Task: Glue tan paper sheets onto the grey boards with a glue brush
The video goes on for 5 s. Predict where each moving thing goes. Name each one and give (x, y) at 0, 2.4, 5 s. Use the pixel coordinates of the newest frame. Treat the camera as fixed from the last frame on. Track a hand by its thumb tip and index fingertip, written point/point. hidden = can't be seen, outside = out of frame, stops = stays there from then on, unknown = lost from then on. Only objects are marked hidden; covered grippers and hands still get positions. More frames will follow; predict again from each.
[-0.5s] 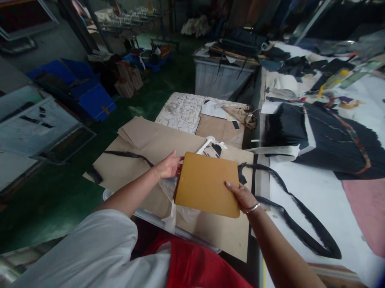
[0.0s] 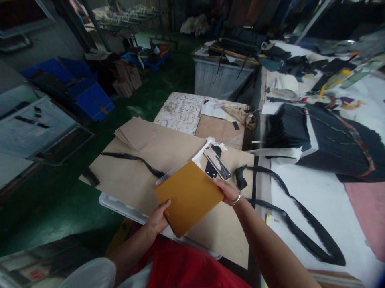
stack of mustard-yellow boards: (189, 197) (183, 190) (179, 171)
left hand: (172, 200)/(174, 197) (170, 182)/(167, 177) (214, 263)/(215, 245)
right hand: (211, 182)/(205, 183) (202, 190)/(202, 186) outside/(266, 285)

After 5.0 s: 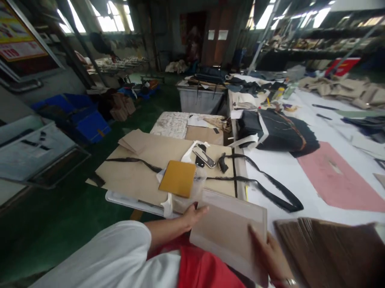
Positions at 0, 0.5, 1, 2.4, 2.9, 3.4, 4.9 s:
stack of tan-covered boards with white edges: (230, 232) (179, 176) (176, 173) (178, 174) (178, 173) (179, 175) hidden
left hand: (208, 210)/(210, 206) (171, 185)/(174, 187) (168, 181)/(173, 187) (171, 169)/(171, 169) (174, 166)/(174, 170) (169, 161)/(166, 160) (269, 275)/(265, 269)
right hand: (252, 230)/(249, 226) (178, 157)/(180, 158) (173, 156)/(175, 156) (191, 178)/(192, 178) unknown

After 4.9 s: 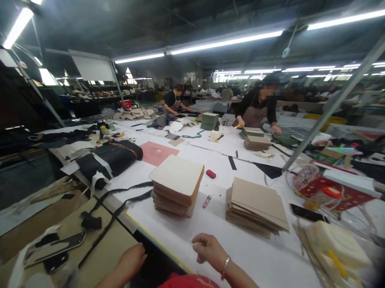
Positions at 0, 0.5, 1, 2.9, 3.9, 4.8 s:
grey board: (177, 174) (196, 194) (223, 223) (269, 270) stops
tan paper sheet: (259, 201) (259, 201) (259, 201) (259, 201) (259, 201) (263, 193)
yellow-handled glue brush: (339, 266) (339, 266) (339, 266) (303, 209) hidden (314, 250)
right hand: (195, 246)/(194, 243) (216, 234)/(215, 232) outside (302, 207)/(297, 207) unknown

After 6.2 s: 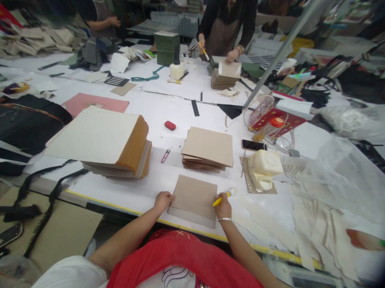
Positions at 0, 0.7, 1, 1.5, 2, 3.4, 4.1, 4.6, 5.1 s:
yellow-handled glue brush: (221, 199) (220, 199) (219, 198) (220, 197) (219, 198) (219, 207) (246, 169) (205, 192) (213, 212)
grey board: (94, 135) (94, 135) (94, 135) (94, 135) (94, 135) (94, 135) (94, 135) (114, 165) (189, 199)
left hand: (175, 196)/(173, 201) (176, 197)/(172, 202) (175, 197)/(172, 201) (175, 197)/(172, 200) (175, 198)/(172, 200) (184, 196)/(184, 197) (151, 154)/(140, 130) (126, 199)/(136, 191) (183, 221)/(188, 218)
right hand: (217, 198)/(218, 196) (218, 200)/(219, 197) (217, 199)/(219, 196) (216, 198)/(218, 196) (219, 200)/(219, 197) (212, 208)/(218, 200) (236, 163)/(244, 163) (192, 191)/(196, 185) (209, 213)/(209, 212)

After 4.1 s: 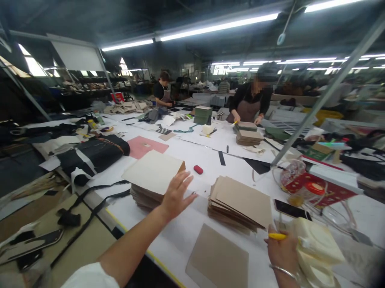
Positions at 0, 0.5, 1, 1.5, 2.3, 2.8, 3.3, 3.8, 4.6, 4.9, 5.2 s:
yellow-handled glue brush: (282, 236) (238, 247) outside (241, 277) (261, 272) outside outside outside (245, 286) (252, 278) (250, 262)
grey board: (153, 170) (163, 197) (212, 258) (175, 254) (171, 250) stops
cream fabric strip: hidden hidden hidden hidden hidden outside outside outside (238, 278) (226, 254) (225, 241)
left hand: (196, 196)/(194, 177) (170, 230)/(180, 224) (205, 287)/(211, 287) (169, 284)/(177, 282) (200, 272)/(207, 261) (203, 274)/(208, 266) outside/(236, 284) outside (224, 273)/(238, 262) (207, 241)/(208, 238) (207, 233)/(206, 233)
right hand: (268, 225)/(278, 228) (225, 242)/(228, 237) outside/(238, 287) (234, 273)/(234, 264) (255, 260)/(251, 263) outside outside outside (237, 287)/(239, 279) (244, 274)/(246, 271) (245, 257)/(247, 256)

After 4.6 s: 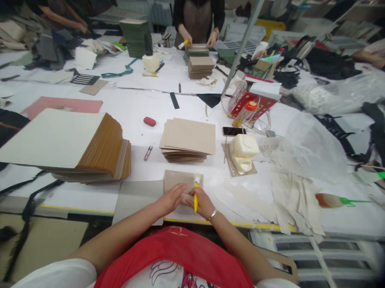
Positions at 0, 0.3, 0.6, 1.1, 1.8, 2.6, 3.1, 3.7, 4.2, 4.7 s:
yellow-handled glue brush: (196, 197) (202, 189) (203, 179) (203, 179) (200, 181) (197, 186) (191, 184) (241, 199) (204, 186) (230, 191)
cream fabric strip: (188, 197) (181, 184) (182, 175) (182, 174) (186, 176) (182, 178) (180, 177) (185, 178) stops
cream fabric strip: hidden hidden hidden hidden hidden hidden (179, 182) (188, 190) (191, 187) (223, 193)
left hand: (179, 198)/(189, 186) (166, 181)/(168, 179) (168, 175)/(167, 175) (166, 173)/(165, 170) (174, 179)/(178, 174) (170, 184)/(171, 183) (174, 190)/(176, 189) (176, 197)/(175, 183) (182, 197)/(182, 181) (177, 192)/(170, 177)
right hand: (190, 200)/(191, 195) (196, 190)/(198, 186) (199, 178)/(201, 176) (198, 177)/(201, 176) (198, 179)/(198, 175) (197, 188)/(195, 186) (192, 187)/(189, 183) (241, 203)/(238, 199) (204, 188)/(201, 187) (231, 193)/(227, 189)

